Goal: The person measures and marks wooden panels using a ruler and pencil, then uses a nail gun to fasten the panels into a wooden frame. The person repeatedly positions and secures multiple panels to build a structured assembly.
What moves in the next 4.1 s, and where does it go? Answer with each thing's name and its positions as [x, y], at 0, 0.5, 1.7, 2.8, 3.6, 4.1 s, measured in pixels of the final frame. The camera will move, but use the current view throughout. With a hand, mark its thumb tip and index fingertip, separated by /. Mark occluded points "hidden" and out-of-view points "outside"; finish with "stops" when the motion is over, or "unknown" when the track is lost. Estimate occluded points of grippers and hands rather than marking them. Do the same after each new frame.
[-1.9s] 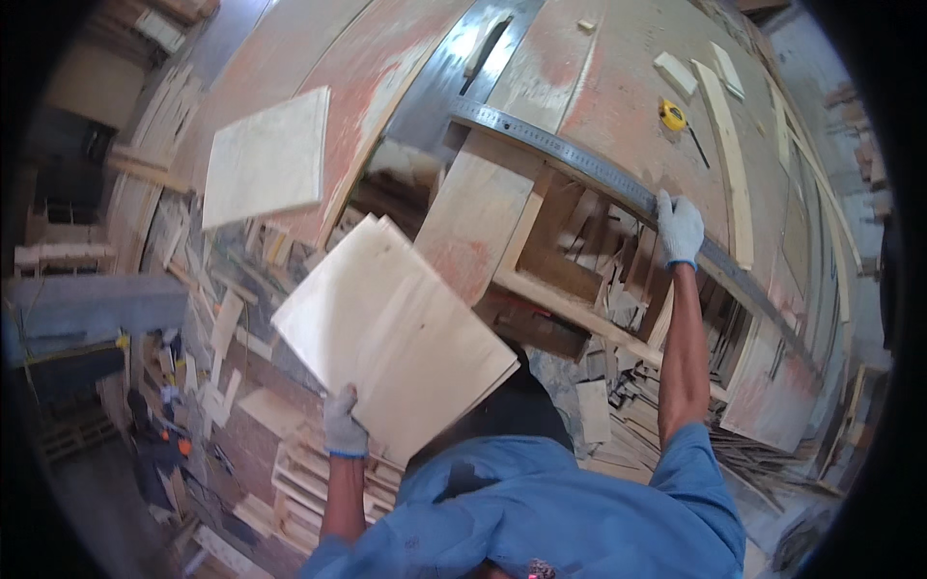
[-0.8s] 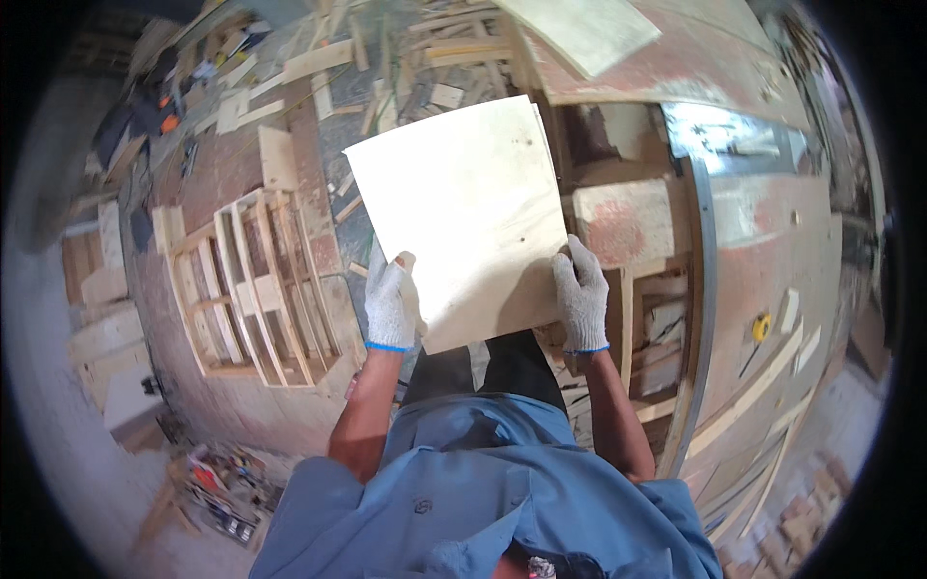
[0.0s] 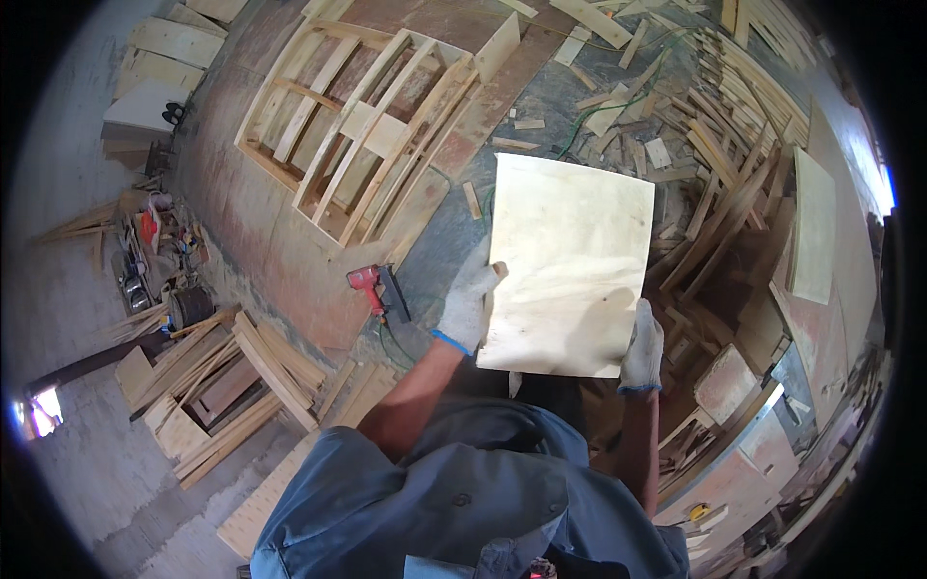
pale plywood panel: [566, 265] [505, 264] [514, 284] [333, 202] stops
plywood panel with gray stain: [569, 268] [525, 262] [622, 263] [534, 226] [391, 92] [391, 92]
left hand: [504, 269]/[502, 234] [426, 271]/[441, 263] [471, 265]/[474, 256] [296, 252]/[292, 252] [388, 305]/[392, 304] [423, 256]/[425, 257]
right hand: [644, 304]/[623, 305] [562, 284]/[570, 295] [648, 280]/[635, 276] [492, 207]/[516, 219] [533, 205]/[544, 212] [647, 354]/[659, 354]

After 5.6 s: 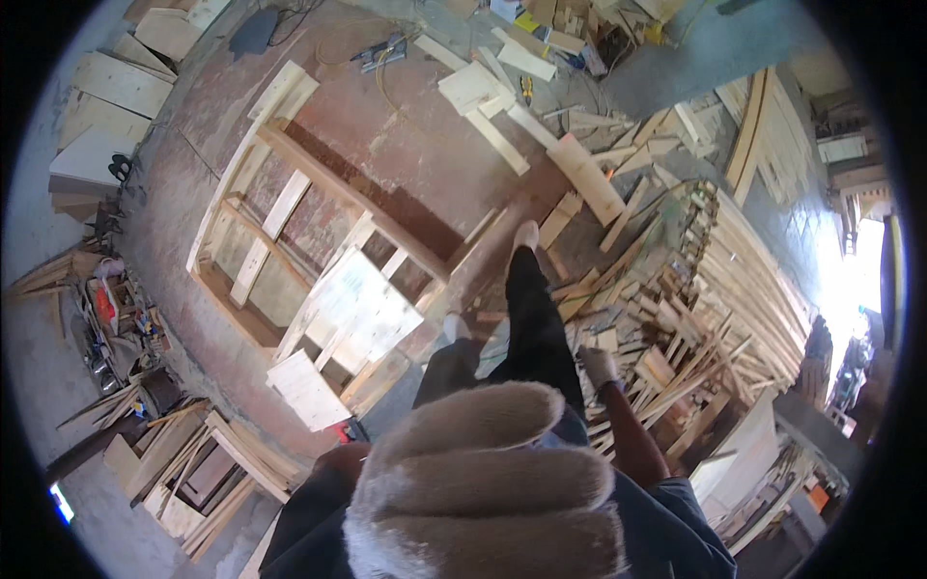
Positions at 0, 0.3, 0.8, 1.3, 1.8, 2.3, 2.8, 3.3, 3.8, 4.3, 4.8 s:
gray-blue nail gun with yellow hose: [381, 54] [381, 54] [381, 54] [381, 54] [390, 62] [375, 36] outside [301, 80] [313, 185] [363, 136] [359, 159]
left hand: outside [618, 70]/outside [361, 207]/[367, 209] [328, 140]/[333, 144] [313, 94]/[314, 93] [322, 86]/[324, 88] [310, 39]/[317, 45] [318, 75]/[326, 73] [352, 158]/[358, 158] [372, 75]/[370, 91] [374, 63]/[384, 97]
right hand: [580, 348]/[578, 358] [587, 283]/[587, 288] [561, 100]/[565, 109] [445, 68]/[446, 76] [389, 51]/[389, 61] [370, 35]/[370, 39] outside [340, 23]/[355, 28] [294, 119]/[303, 124] [351, 148]/[356, 141] [352, 165]/[357, 158]

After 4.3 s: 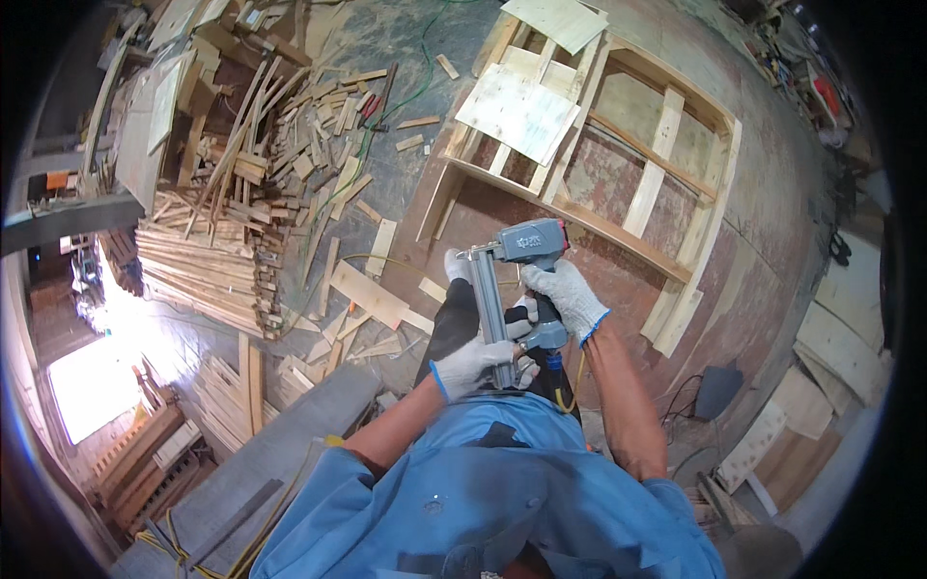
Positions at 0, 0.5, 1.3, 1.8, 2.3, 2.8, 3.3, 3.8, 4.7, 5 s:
gray-blue nail gun with yellow hose: [517, 282] [511, 259] [529, 244] [560, 264] [506, 220] [416, 168] [465, 60] [437, 33] outside outside
left hand: [515, 346]/[530, 331] [510, 358]/[506, 324] [506, 337]/[505, 325] [529, 343]/[528, 333] [432, 290]/[446, 273] [298, 225]/[322, 225] [259, 203]/[272, 198] [273, 113]/[281, 112] outside/[268, 0] outside
right hand: [525, 269]/[526, 277] [518, 252]/[518, 260] [535, 241]/[536, 241] [564, 262]/[564, 266] [534, 218]/[530, 222] [425, 156]/[424, 161] [468, 38]/[467, 46] [446, 18]/[442, 22] outside outside

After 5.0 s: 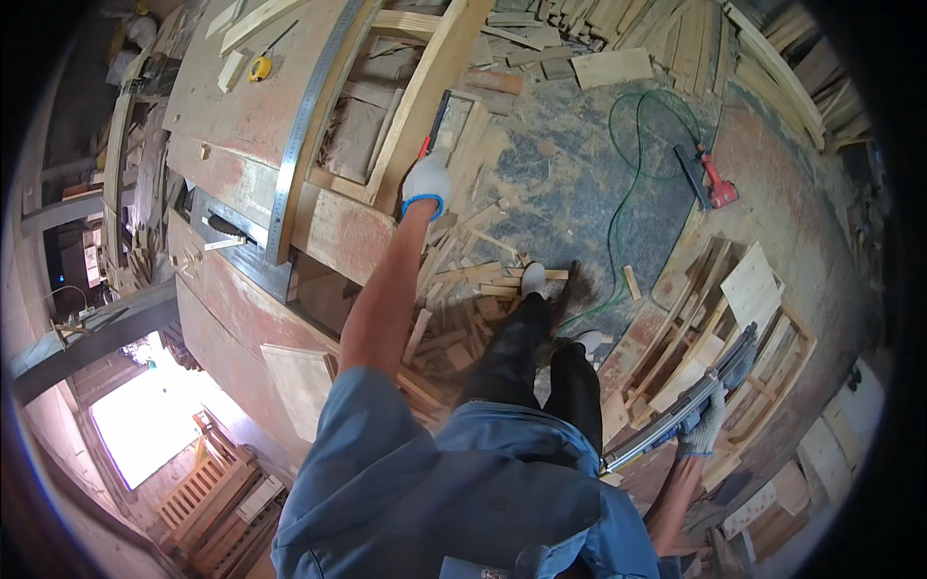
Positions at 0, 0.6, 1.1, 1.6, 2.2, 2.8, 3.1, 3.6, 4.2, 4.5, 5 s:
gray-blue nail gun with yellow hose: [705, 391] [681, 385] [679, 382] [675, 379] [670, 373] [670, 353] [667, 353] [663, 348] [675, 342] [698, 359] [718, 374]
strip of nails: hidden hidden hidden hidden [423, 175] [346, 217] [356, 227] [352, 223] [567, 230] [711, 331] [751, 359]
left hand: [443, 165]/[442, 161] [436, 175]/[436, 170] [455, 159]/[456, 156] [447, 154]/[444, 151] [403, 158]/[408, 153] [349, 217]/[342, 202] [353, 239]/[347, 226] [347, 235]/[339, 236] [549, 239]/[556, 226] [699, 317]/[710, 312] [738, 363]/[750, 347]
right hand: [718, 380]/[710, 373] [693, 376]/[685, 368] [687, 372]/[679, 365] [684, 370]/[674, 366] [683, 364]/[672, 359] [681, 342]/[671, 339] [679, 338]/[668, 335] [677, 336]/[663, 333] [681, 342]/[675, 338] [699, 367]/[693, 361] [720, 383]/[713, 377]

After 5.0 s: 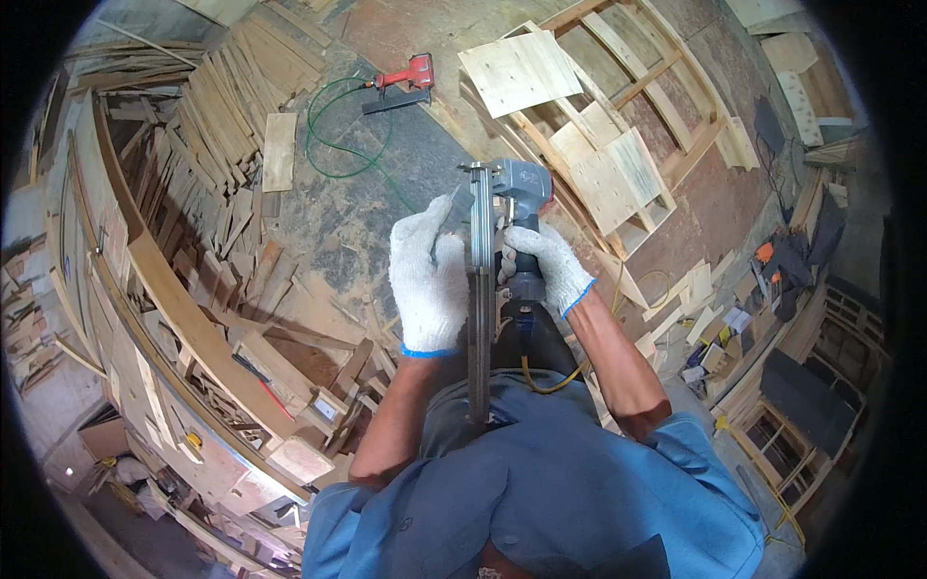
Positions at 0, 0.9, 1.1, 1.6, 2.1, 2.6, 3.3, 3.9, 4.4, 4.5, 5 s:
pale plywood panel: [521, 72] [521, 72] [521, 72] [521, 72] [521, 72] [521, 72] [521, 72] [510, 75] [518, 70] [525, 75] [556, 105]
gray-blue nail gun with yellow hose: [503, 227] [491, 217] [503, 205] [516, 208] [627, 199] [566, 281] [529, 275] [524, 267] hidden hidden hidden
left hand: [445, 241]/[441, 207] [444, 270]/[435, 244] [461, 309]/[455, 282] [459, 227]/[449, 213] [456, 316]/[444, 302] [435, 271]/[428, 271] [431, 177]/[432, 184] [501, 35]/[499, 29] [511, 24]/[506, 28] [519, 26]/[516, 29] [547, 48]/[539, 49]
right hand: [512, 231]/[509, 232] [498, 214]/[496, 219] [505, 205]/[502, 207] [518, 213]/[511, 215] [619, 212]/[617, 214] [557, 296]/[571, 300] [521, 277]/[527, 287] [514, 275]/[524, 281] [529, 275]/[530, 278] [545, 276]/[545, 277] [533, 178]/[530, 177]

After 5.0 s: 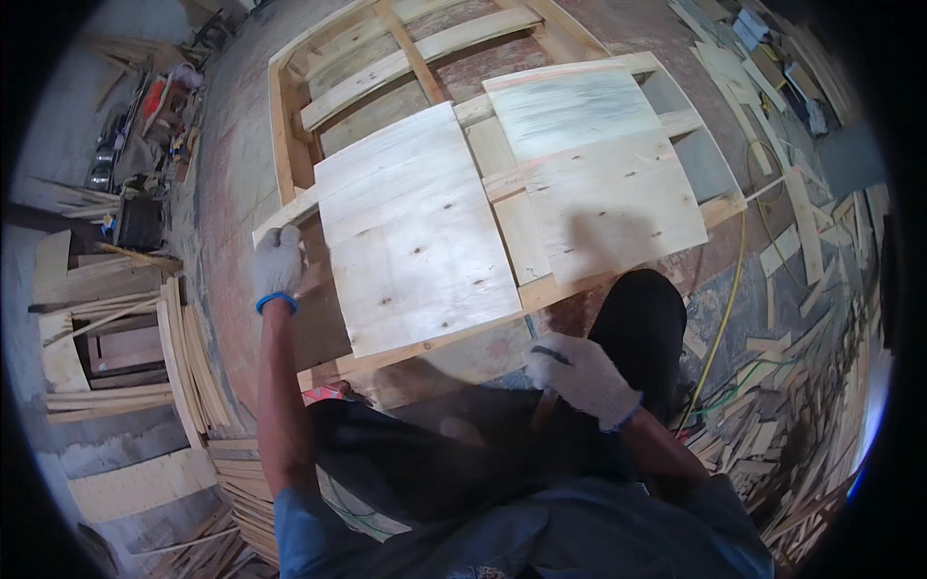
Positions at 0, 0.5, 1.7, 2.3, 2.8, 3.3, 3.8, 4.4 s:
pale plywood panel: [414, 232] [424, 233] [420, 249] [420, 250] [422, 256] [423, 249] [404, 243] [418, 249]
left hand: [294, 225]/[299, 237] [371, 136]/[367, 132] [349, 156]/[348, 154] [349, 151]/[349, 150] [358, 150]/[352, 145] [352, 150]/[347, 148] [405, 333]/[384, 293] [380, 374]/[360, 330]
right hand: [539, 361]/[536, 358] [490, 333]/[480, 341] [477, 334]/[469, 348] [477, 333]/[467, 348] [485, 324]/[472, 347] [485, 322]/[472, 346] [440, 167]/[454, 151] [407, 122]/[416, 115]

